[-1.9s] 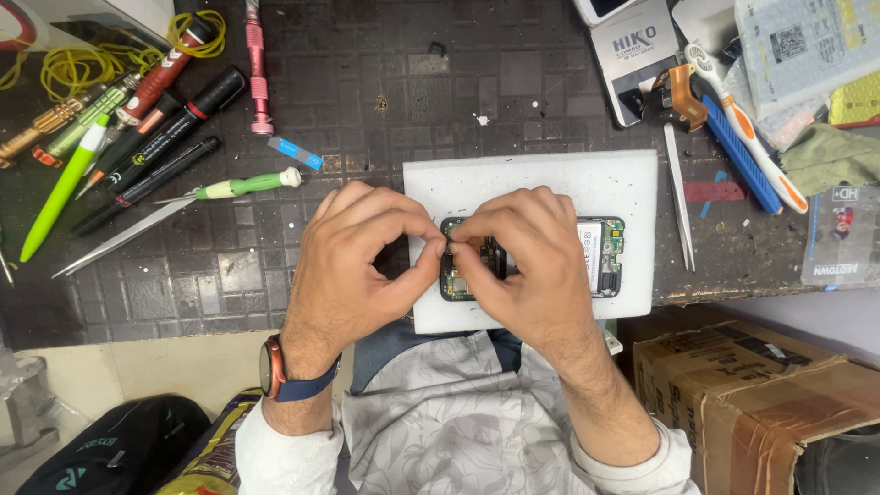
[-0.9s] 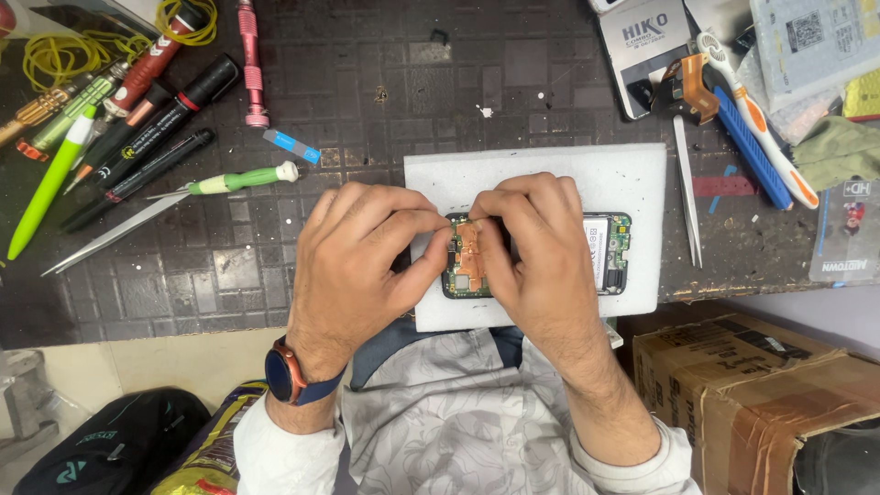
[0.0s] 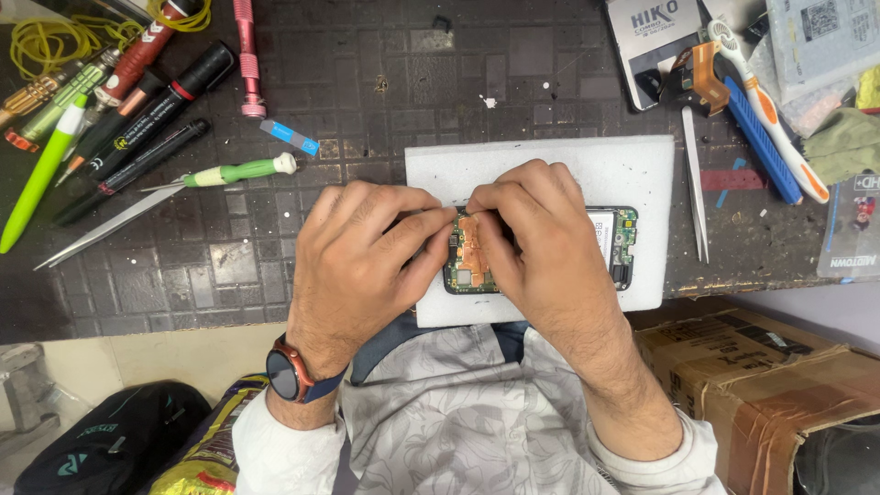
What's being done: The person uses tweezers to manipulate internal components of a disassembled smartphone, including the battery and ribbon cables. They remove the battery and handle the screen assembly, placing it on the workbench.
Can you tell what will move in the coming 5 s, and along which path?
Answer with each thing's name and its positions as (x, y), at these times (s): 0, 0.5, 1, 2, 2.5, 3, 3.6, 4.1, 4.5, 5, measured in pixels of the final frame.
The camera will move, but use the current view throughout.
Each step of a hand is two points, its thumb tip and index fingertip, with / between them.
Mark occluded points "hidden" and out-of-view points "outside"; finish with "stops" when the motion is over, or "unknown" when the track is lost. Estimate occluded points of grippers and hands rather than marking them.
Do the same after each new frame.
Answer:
left hand: (445, 231)/(443, 217) (443, 231)/(445, 217) (445, 232)/(447, 220) (427, 231)/(452, 214) (419, 231)/(448, 209) (429, 226)/(451, 208) (422, 237)/(459, 211) (418, 235)/(454, 210) (419, 242)/(459, 209) (420, 246)/(460, 214)
right hand: (474, 219)/(477, 203) (473, 220)/(475, 207) (470, 221)/(475, 211) (475, 221)/(480, 209) (478, 222)/(481, 209) (475, 220)/(480, 207) (476, 220)/(479, 207) (477, 220)/(479, 210) (504, 206)/(494, 204) (535, 218)/(518, 208)

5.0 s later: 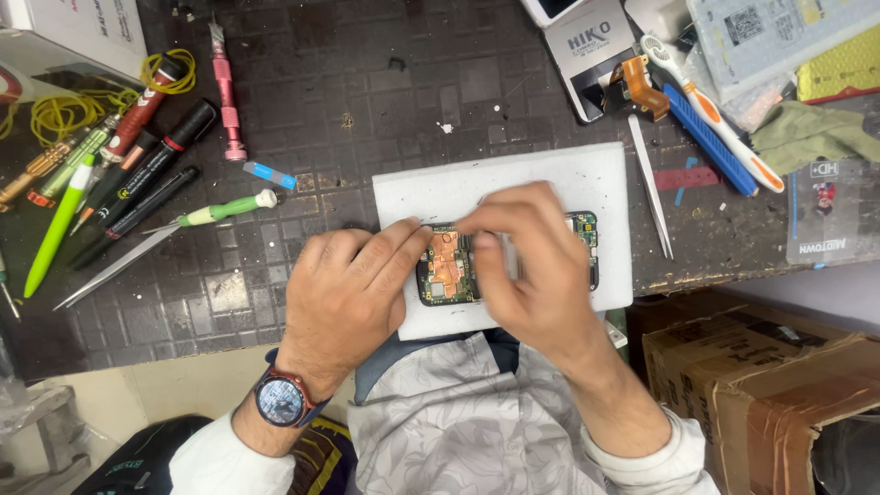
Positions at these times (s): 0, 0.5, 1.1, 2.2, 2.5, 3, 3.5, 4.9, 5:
metal tweezers: (650, 184) (650, 184) (650, 184) (650, 184) (645, 185) (707, 201) (697, 201) (691, 202) (690, 202)
left hand: (390, 263)/(423, 230) (390, 262)/(423, 231) (387, 261)/(418, 227) (460, 313)/(434, 223) (457, 318)/(432, 224) (459, 320)/(424, 229) (443, 256)/(431, 221) (447, 252)/(443, 233) (460, 276)/(447, 240)
right hand: (485, 228)/(468, 220) (587, 340)/(568, 269) (532, 333)/(533, 323) (661, 260)/(692, 228) (645, 214)/(667, 182) (703, 223)/(703, 207) (697, 223)/(699, 212) stops

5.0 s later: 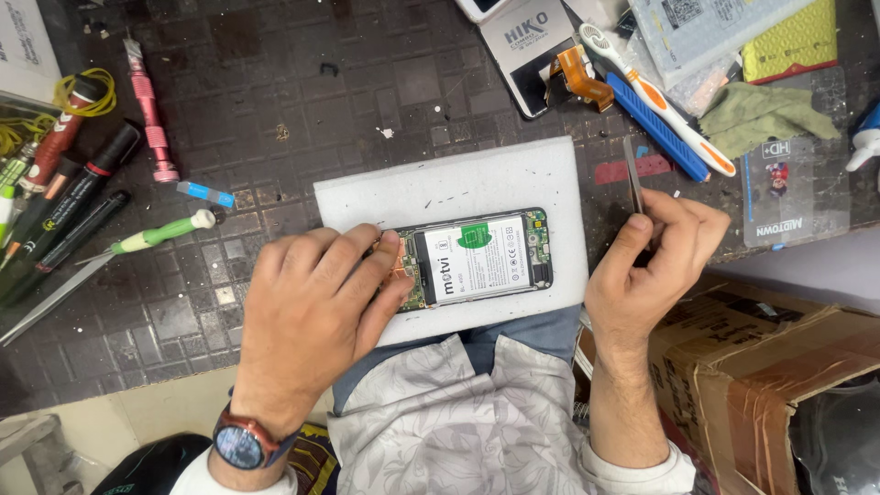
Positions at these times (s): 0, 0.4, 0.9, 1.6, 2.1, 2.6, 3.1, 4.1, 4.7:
metal tweezers: (635, 191) (648, 193) (642, 205) (610, 188) stops
left hand: (408, 281)/(393, 247) (404, 285)/(387, 241) (455, 313)/(415, 202) outside unknown
right hand: (641, 214)/(641, 202) (651, 216)/(649, 206) (650, 219)/(643, 199) (610, 208)/(619, 178) (610, 208)/(619, 184) (613, 210)/(615, 186) (619, 212)/(613, 189) (615, 208)/(612, 189) (614, 206)/(611, 187)

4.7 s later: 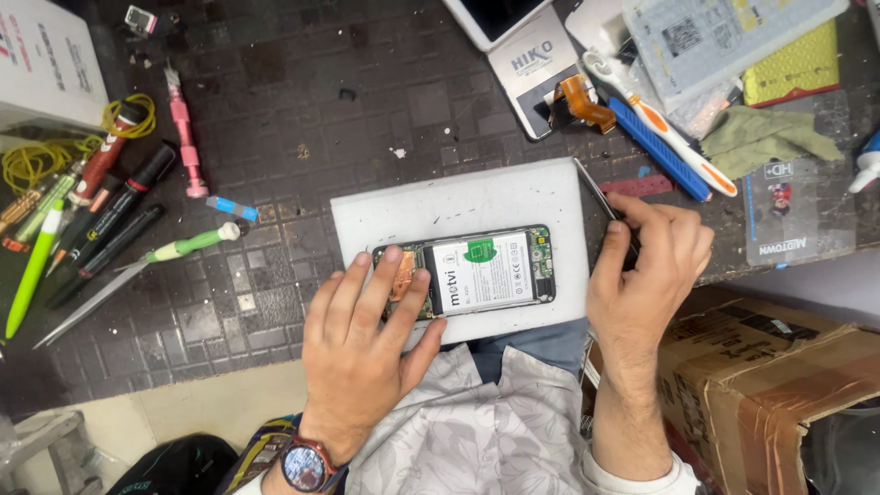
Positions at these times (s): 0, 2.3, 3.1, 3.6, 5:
phone screen assembly with orange ribbon cable: (531, 59) (531, 59) (531, 59) (480, 24) (468, 74)
white smartphone with black screen: (496, 15) hidden (560, 9) hidden (593, 17)

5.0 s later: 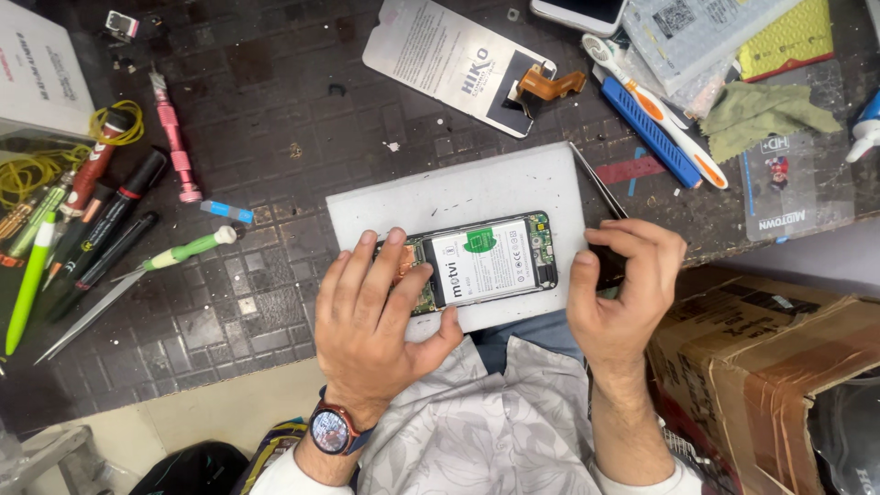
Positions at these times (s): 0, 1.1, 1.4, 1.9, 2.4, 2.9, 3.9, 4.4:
left hand: (449, 302)/(423, 268) (447, 300)/(404, 267) (446, 301)/(406, 268) (449, 302)/(414, 277) (447, 302)/(420, 272) (449, 302)/(426, 269) stops
right hand: (587, 251)/(595, 238) (590, 257)/(579, 244) (591, 259)/(579, 244) (591, 261)/(579, 244) (591, 261)/(579, 244) (591, 259)/(577, 242) (572, 241)/(587, 219) (492, 142)/(519, 38)

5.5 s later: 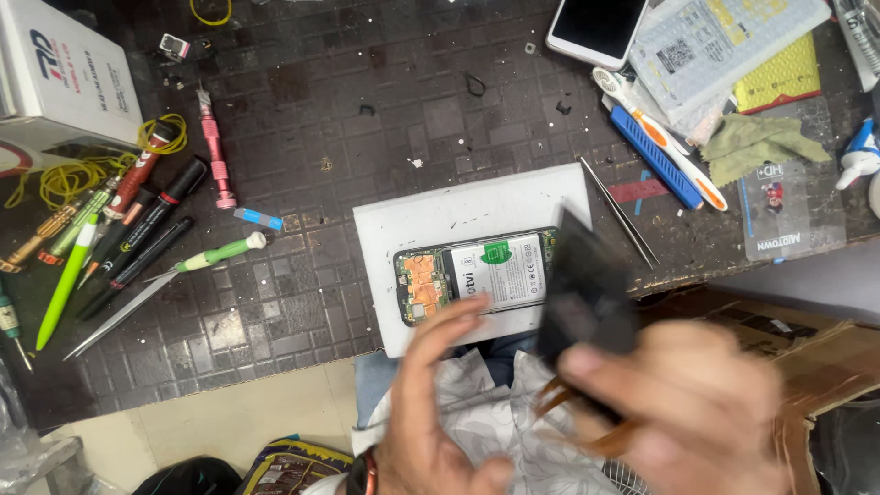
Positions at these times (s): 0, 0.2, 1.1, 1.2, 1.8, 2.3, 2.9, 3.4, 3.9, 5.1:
phone screen assembly with orange ribbon cable: (588, 309) (525, 317) (558, 353) (579, 382) (695, 363) (703, 346) (678, 334) (629, 359) (567, 317) (385, 33)
left hand: (503, 453)/(458, 329) (485, 421)/(473, 343) (500, 434)/(513, 389) (520, 451)/(536, 412) (521, 423)/(529, 368) (479, 383)/(486, 359) (453, 373)/(448, 338) (467, 409)/(440, 352) (495, 398)/(496, 366) (326, 109)/(320, 96)
right hand: (605, 436)/(639, 414) (508, 457)/(505, 438) (684, 491)/(726, 430) (695, 428)/(730, 342) (681, 372)/(674, 362) (698, 349)/(689, 326) (677, 334)/(666, 302) (606, 373)/(632, 320) (551, 327)/(553, 283) (704, 216)/(612, 230)

